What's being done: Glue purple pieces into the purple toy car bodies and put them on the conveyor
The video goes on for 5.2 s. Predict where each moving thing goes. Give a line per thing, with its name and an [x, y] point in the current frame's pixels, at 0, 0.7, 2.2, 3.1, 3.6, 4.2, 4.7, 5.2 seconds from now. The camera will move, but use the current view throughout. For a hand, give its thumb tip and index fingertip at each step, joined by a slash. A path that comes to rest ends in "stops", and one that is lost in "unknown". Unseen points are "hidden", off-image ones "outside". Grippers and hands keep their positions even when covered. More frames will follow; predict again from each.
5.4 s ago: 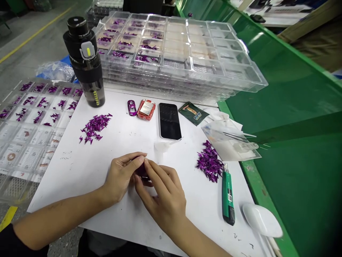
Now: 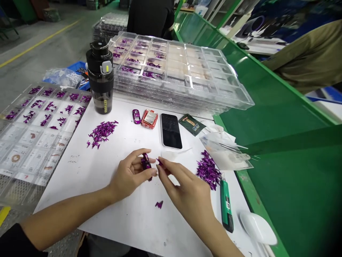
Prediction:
purple toy car body: [146, 164] [146, 165] [148, 167] [147, 173] [148, 172] [148, 175] [148, 177] [149, 177]
thin metal needle: hidden hidden hidden hidden hidden [170, 170] [167, 170] [295, 161]
left hand: [155, 170]/[150, 152] [151, 170]/[152, 156] [153, 175]/[152, 149] [143, 177]/[151, 171] [143, 176]/[150, 169] [150, 178]/[151, 171] [152, 182]/[149, 177] [152, 181]/[156, 177]
right hand: [161, 168]/[156, 159] [152, 169]/[149, 162] [149, 170]/[147, 156] [259, 152]/[264, 146] unknown

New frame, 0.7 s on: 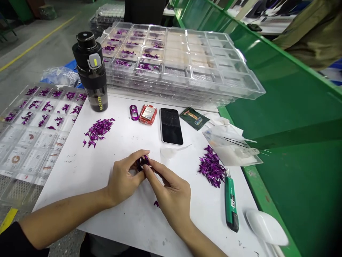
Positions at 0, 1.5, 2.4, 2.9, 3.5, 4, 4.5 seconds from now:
purple toy car body: [142, 163] [144, 166] [143, 172] [145, 170] [145, 173] [145, 175] [145, 176]
thin metal needle: hidden hidden hidden hidden [166, 168] [161, 168] [310, 155]
left hand: [148, 168]/[148, 153] [149, 173]/[148, 146] [140, 175]/[148, 169] [139, 174]/[147, 167] [147, 176]/[148, 169] [149, 180]/[145, 175] [149, 180]/[153, 175]
right hand: [147, 167]/[145, 160] [145, 168]/[143, 154] [268, 145]/[274, 138] unknown

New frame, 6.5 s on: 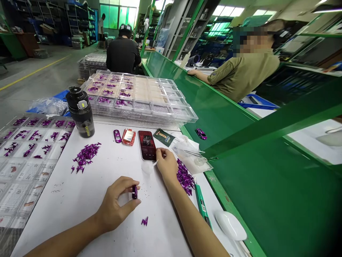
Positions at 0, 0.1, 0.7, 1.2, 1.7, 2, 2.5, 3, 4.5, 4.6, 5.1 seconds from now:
purple toy car body: [135, 192] [135, 190] [134, 192] [135, 194] [135, 189] [139, 199] hidden hidden hidden hidden hidden
purple toy car body: [201, 133] [201, 133] [201, 133] [201, 133] [201, 133] [201, 133] [201, 133] [201, 133] [130, 196] stops
left hand: [138, 200]/[140, 184] [138, 197]/[139, 182] [138, 194]/[136, 182] [141, 200]/[137, 187] [137, 192]/[135, 179] [142, 205]/[141, 189] [148, 228]/[152, 205] [147, 230]/[156, 223] [135, 187]/[134, 176] [135, 187]/[132, 177] [137, 189]/[136, 180]
right hand: [155, 148]/[159, 148] [157, 149]/[157, 149] [152, 154]/[149, 151] [163, 152]/[162, 150] [139, 202]/[136, 191] [140, 211]/[140, 201] unknown

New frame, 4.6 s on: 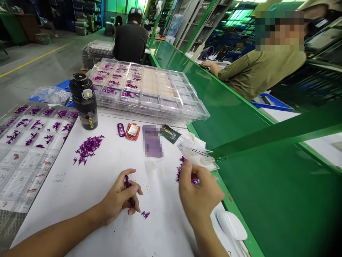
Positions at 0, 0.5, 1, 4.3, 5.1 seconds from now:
purple toy car body: [129, 191] [135, 187] [129, 182] [133, 194] [134, 190]
left hand: [139, 183]/[135, 173] [141, 185]/[139, 175] [138, 178]/[133, 167] [133, 174]/[134, 170] [131, 172]/[132, 171]
right hand: [182, 165]/[179, 170] [175, 167]/[178, 162] [151, 169]/[150, 161] unknown

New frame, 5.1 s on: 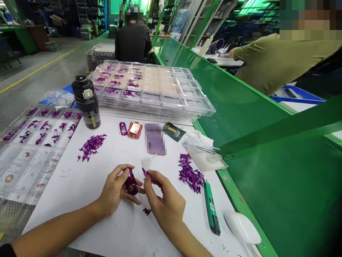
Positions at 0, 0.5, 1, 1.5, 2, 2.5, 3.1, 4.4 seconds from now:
purple toy car body: [131, 182] [108, 165] [109, 165] [126, 179] [127, 177] [130, 180] [130, 178] [133, 175]
small purple piece: [145, 172] [121, 168] [131, 171] [143, 174] [138, 173] [134, 171] hidden hidden
left hand: [131, 168]/[134, 168] [107, 154]/[108, 152] [107, 153]/[109, 152] [126, 164]/[129, 165] [128, 163]/[130, 163] [130, 167]/[134, 167] [129, 166]/[132, 167] [135, 179]/[139, 165]
right hand: [149, 177]/[147, 174] [136, 176]/[132, 170] [127, 174]/[120, 175] [146, 178]/[142, 175] [147, 182]/[139, 173] [140, 181]/[134, 172] [129, 181]/[129, 171] [146, 190]/[150, 177]

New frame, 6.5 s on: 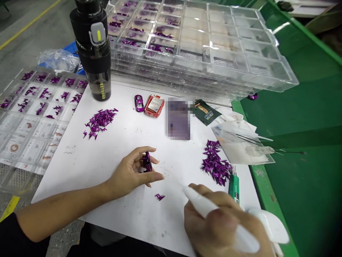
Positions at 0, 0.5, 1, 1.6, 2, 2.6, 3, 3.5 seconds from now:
purple toy car body: [147, 162] [155, 186] [156, 198] [156, 197] [156, 197] [147, 164] stops
small purple piece: hidden hidden hidden hidden hidden [173, 155] [157, 157] hidden
left hand: [162, 176]/[156, 152] [164, 205]/[168, 190] [162, 217]/[157, 206] [162, 216]/[160, 207] [163, 217]/[162, 209] [159, 165]/[155, 151] [160, 165]/[153, 150] [159, 170]/[152, 152]

